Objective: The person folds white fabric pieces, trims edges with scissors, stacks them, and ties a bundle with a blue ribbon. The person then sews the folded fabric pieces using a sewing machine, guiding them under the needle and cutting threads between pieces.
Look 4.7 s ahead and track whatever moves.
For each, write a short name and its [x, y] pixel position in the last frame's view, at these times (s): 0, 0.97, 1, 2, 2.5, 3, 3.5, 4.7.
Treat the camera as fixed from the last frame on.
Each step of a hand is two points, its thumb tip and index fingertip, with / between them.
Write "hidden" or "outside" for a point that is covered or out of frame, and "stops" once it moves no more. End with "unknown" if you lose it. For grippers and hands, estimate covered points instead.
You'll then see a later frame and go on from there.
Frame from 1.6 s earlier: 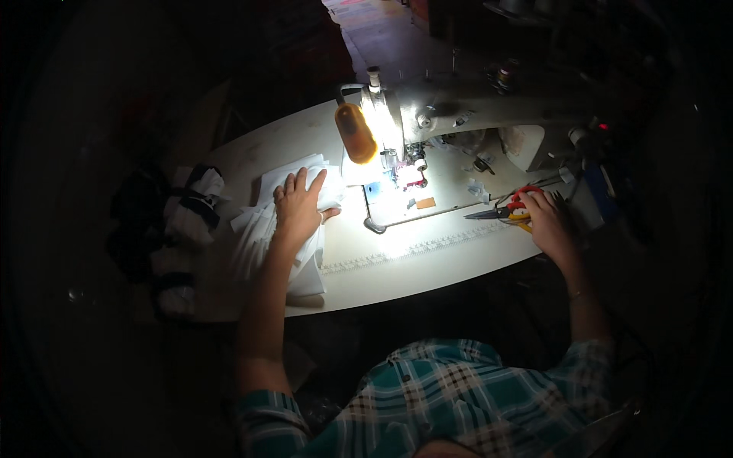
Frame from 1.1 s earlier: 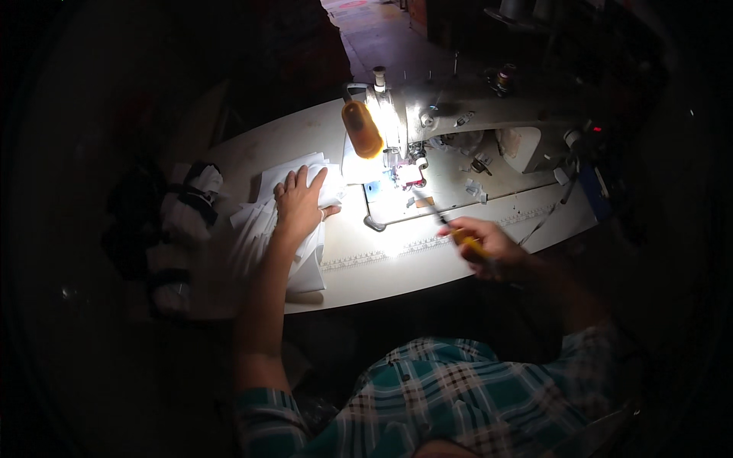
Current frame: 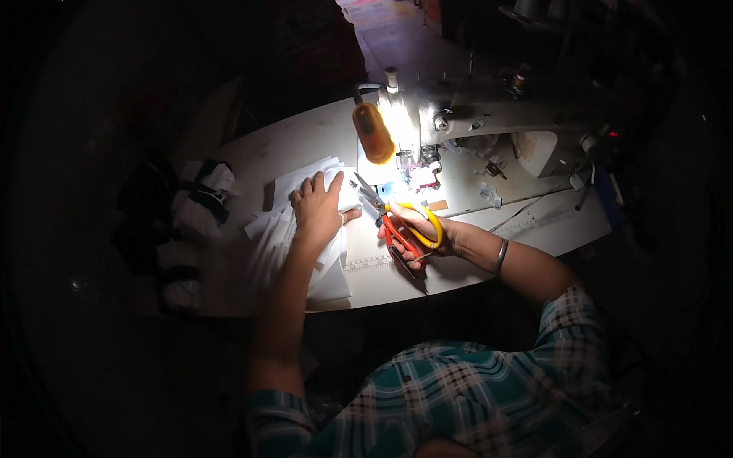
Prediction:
scissors with red and yellow handles: [395, 222] [358, 219] [356, 220] [388, 280] [355, 269] [348, 269] [340, 272] [352, 227]
stack of white fabric pieces: [298, 235] [300, 246] [298, 247] [305, 325] [312, 338] [314, 334] [313, 346] [260, 187]
left hand: [355, 214]/[338, 174] [267, 221]/[274, 203] [242, 233]/[264, 216] [236, 397]/[259, 370] [268, 427]/[287, 397] [281, 433]/[304, 401] [251, 428]/[279, 404] [218, 133]/[222, 149]
right hand: [391, 196]/[387, 241] [356, 235]/[366, 223] [350, 236]/[360, 225] [380, 277]/[407, 301] [330, 266]/[374, 296] [334, 279]/[363, 285] [321, 278]/[374, 297] [396, 190]/[351, 249]

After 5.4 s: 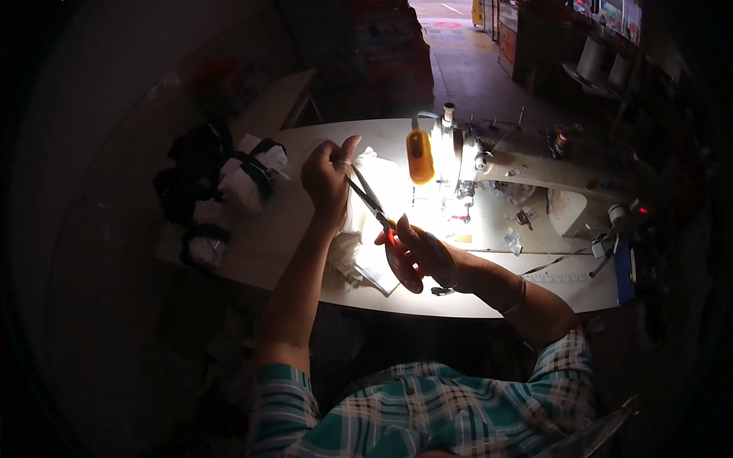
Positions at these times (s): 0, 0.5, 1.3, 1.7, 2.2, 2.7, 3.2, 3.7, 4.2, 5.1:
scissors with red and yellow handles: [387, 226] [392, 218] [389, 230] [454, 265] [541, 257] [544, 266] stops
stack of white fabric pieces: [366, 200] [372, 208] [378, 207] [381, 210] [389, 227] [387, 223] [389, 219] [394, 213] [343, 185] [347, 228]
left hand: [358, 141]/[342, 162] [353, 151]/[338, 138] [368, 183]/[330, 156] [416, 255]/[397, 219] [369, 203]/[360, 187] [364, 196]/[380, 175] [369, 197]/[372, 199] [384, 225]/[382, 207] [320, 186]/[326, 165] [318, 204]/[330, 205]
right hand: [407, 211]/[386, 257] [394, 218]/[392, 250] [379, 248]/[391, 223] [448, 291]/[461, 263] [532, 272]/[531, 252] [395, 212]/[409, 191] [422, 221]/[429, 223] [393, 222]/[392, 218] [346, 185]/[348, 168] [370, 216]/[377, 217]

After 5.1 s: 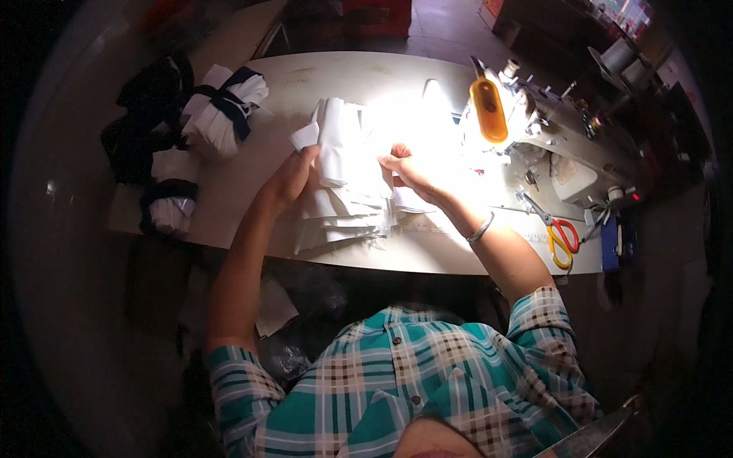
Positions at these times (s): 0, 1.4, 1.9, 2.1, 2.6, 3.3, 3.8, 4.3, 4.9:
stack of white fabric pieces: [347, 172] [356, 177] [346, 207] [346, 204] [333, 199] [325, 205] [323, 210] [326, 202] [301, 187]
left hand: [317, 145]/[324, 144] [369, 216]/[351, 184] [321, 242]/[294, 216] [319, 233]/[296, 205] [307, 227]/[282, 197] [268, 231]/[267, 223] [262, 236]/[268, 235] [249, 265]/[263, 260] [210, 214]/[226, 199]
right hand: [374, 160]/[379, 160] [306, 126]/[310, 128] [296, 183]/[284, 149] [314, 183]/[310, 167] [333, 175]/[327, 163] [321, 184]/[291, 163] [278, 173]/[269, 176] [284, 147]/[268, 156] [335, 124]/[314, 129]

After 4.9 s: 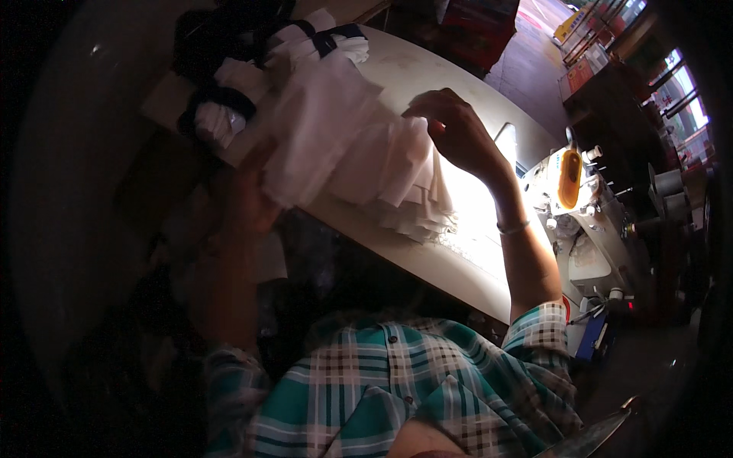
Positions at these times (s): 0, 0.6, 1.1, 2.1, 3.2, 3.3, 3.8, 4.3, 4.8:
stack of white fabric pieces: [372, 160] [410, 177] [406, 175] [407, 176] [410, 172] [414, 175] [405, 180] [404, 176] [402, 171]
single folded white fabric piece: [505, 144] [505, 144] [508, 147] [442, 121] [453, 59] [457, 34] [414, 147] stops
left hand: [272, 141]/[288, 135] [361, 146]/[354, 130] [372, 126]/[368, 122] [429, 94]/[417, 101] [423, 195]/[430, 183] [417, 170]/[428, 159] [395, 145]/[410, 120] [340, 121]/[328, 109] [351, 129]/[347, 118]
right hand: [428, 120]/[408, 114] [449, 201]/[462, 177] [485, 174]/[494, 155] [408, 163]/[410, 124] [460, 32]/[456, 11] [453, 24]/outside [417, 103]/[412, 94] [475, 183]/[492, 163] [468, 145]/[469, 138]

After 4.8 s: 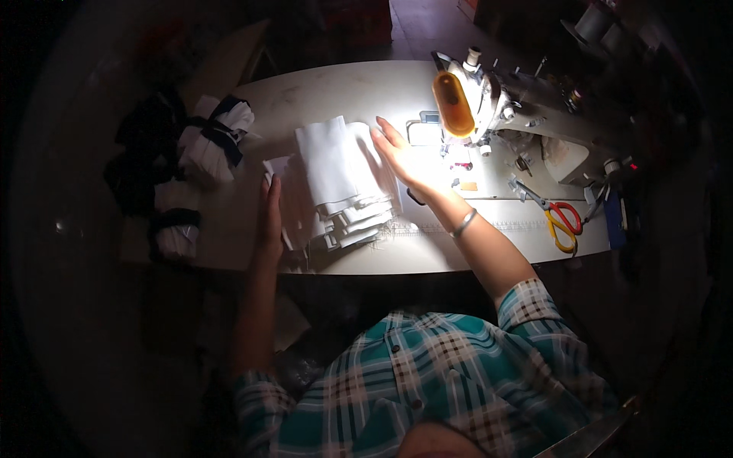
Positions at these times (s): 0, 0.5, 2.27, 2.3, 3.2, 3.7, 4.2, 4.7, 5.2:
stack of white fabric pieces: [338, 189] [328, 184] [328, 184] [328, 184] [328, 184] [328, 184] [328, 184] [344, 191] [361, 169]
blue fabric ribbon with paper tag: hidden hidden [509, 296] [501, 295] [593, 307] [390, 308] [329, 139] [343, 158] [320, 140]
left hand: [274, 183]/[271, 173] [298, 172]/[275, 154] [483, 283]/[481, 275] [465, 278]/[456, 275] [460, 365]/[480, 346] [343, 324]/[336, 317] [236, 188]/[237, 180] [288, 224]/[288, 218] [343, 203]/[339, 187]
right hand: [373, 132]/[379, 122] [474, 243]/[484, 191] [540, 300]/[536, 292] [535, 300]/[534, 290] unknown

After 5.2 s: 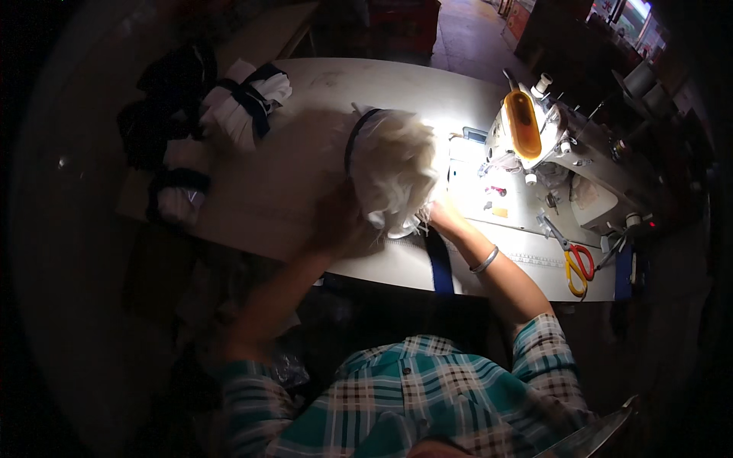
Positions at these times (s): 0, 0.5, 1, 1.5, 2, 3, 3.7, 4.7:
stack of white fabric pieces: [392, 172] [396, 162] [399, 152] [394, 152] [398, 146] [397, 153] [382, 194] [381, 176]
blue fabric ribbon with paper tag: [355, 132] [389, 139] [404, 131] [419, 139] [418, 182] [413, 181] [393, 186] [381, 164]
left hand: [367, 203]/[367, 185] [396, 208]/[383, 178] [402, 182]/[396, 158] [401, 182]/[410, 166] [401, 169]/[400, 141] [395, 164]/[394, 150] [401, 216]/[386, 215] [356, 215]/[345, 196]
right hand: [407, 195]/[400, 182] [406, 197]/[397, 202] [387, 216]/[386, 223] [418, 174]/[417, 169] [418, 164]/[422, 171] [418, 198]/[432, 178] [382, 153]/[393, 147] [401, 152]/[406, 151]

